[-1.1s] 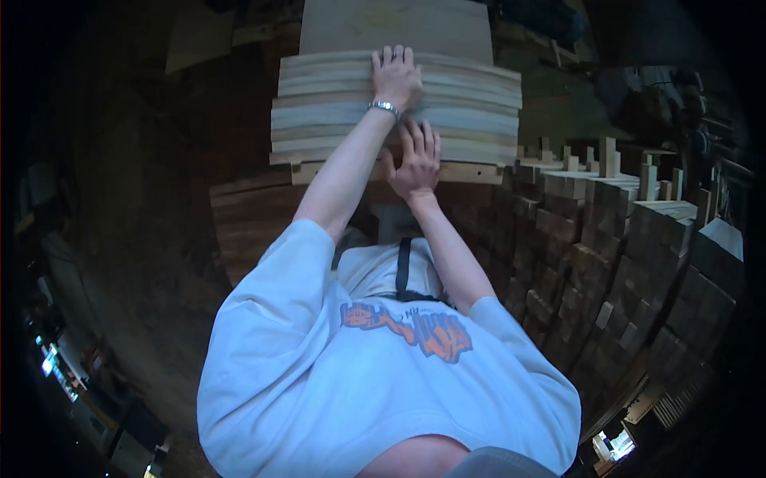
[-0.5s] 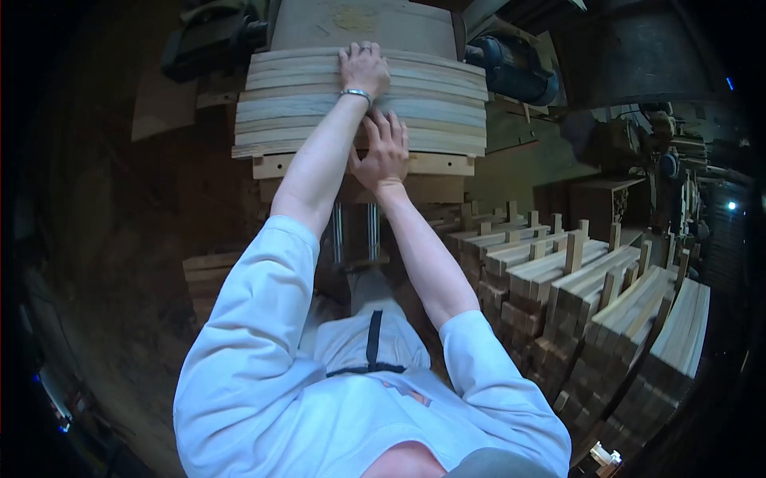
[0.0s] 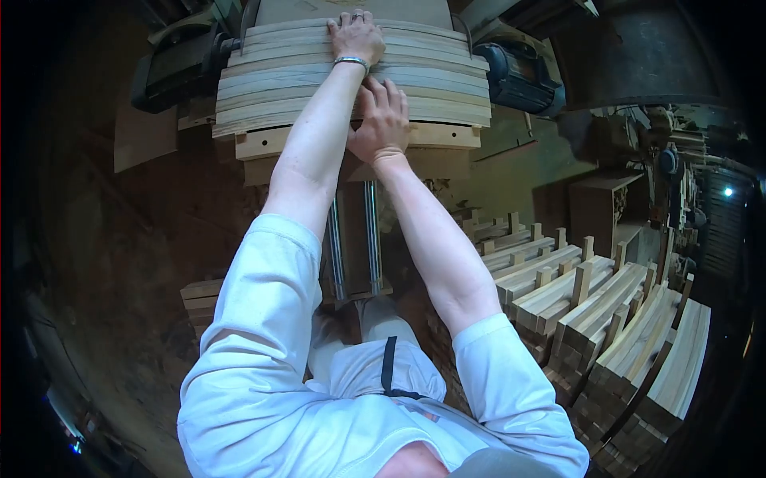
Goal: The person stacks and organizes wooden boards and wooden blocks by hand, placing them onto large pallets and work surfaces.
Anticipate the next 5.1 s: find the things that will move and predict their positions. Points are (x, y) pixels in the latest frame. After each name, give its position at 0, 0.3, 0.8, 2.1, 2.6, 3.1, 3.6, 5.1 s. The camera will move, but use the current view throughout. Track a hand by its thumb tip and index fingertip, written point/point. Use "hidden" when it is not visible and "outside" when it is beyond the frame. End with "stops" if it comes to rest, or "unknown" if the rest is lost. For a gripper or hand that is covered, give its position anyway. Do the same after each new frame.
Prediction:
bundle of pale wooden slats: (356, 50) (350, 34) (350, 11) (364, 216) (379, 225) (415, 473) outside hidden
bundle of pale wooden slats: (353, 98) (346, 79) (345, 48) (367, 281) (376, 296) (444, 344) outside hidden
wooden sliding saw table: (356, 50) (351, 34) (350, 10) (366, 229) stops
left hand: (377, 26)/(364, 13) (372, 14)/(360, 1) outside (395, 236)/(392, 190) (370, 256)/(392, 189) outside outside (501, 453)/(500, 450)
right hand: (342, 115)/(359, 86) (339, 96)/(354, 69) (342, 66)/(359, 38) (465, 213)/(486, 204) (372, 341)/(377, 278) (422, 378)/(476, 351) outside outside

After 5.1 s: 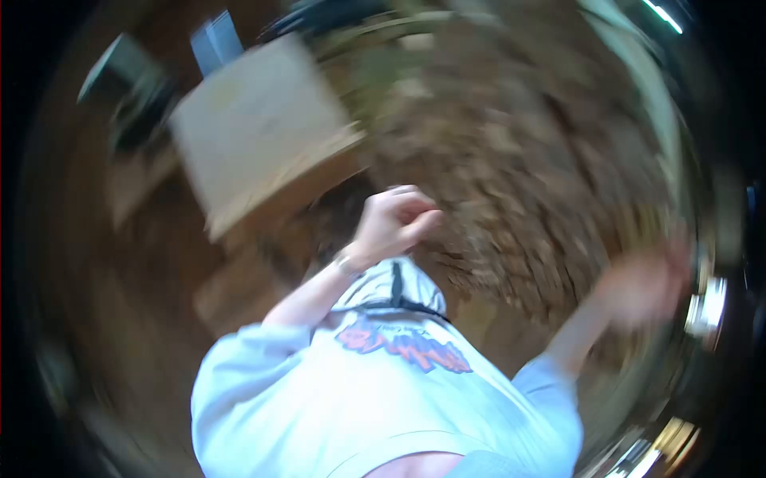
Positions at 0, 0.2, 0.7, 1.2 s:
left hand: (436, 215)/(434, 214) (349, 231)/(344, 227) (313, 353)/(319, 355) (290, 369)/(294, 369)
right hand: (668, 274)/(662, 249) (377, 209)/(371, 205) (301, 313)/(304, 307) (286, 377)/(283, 364)

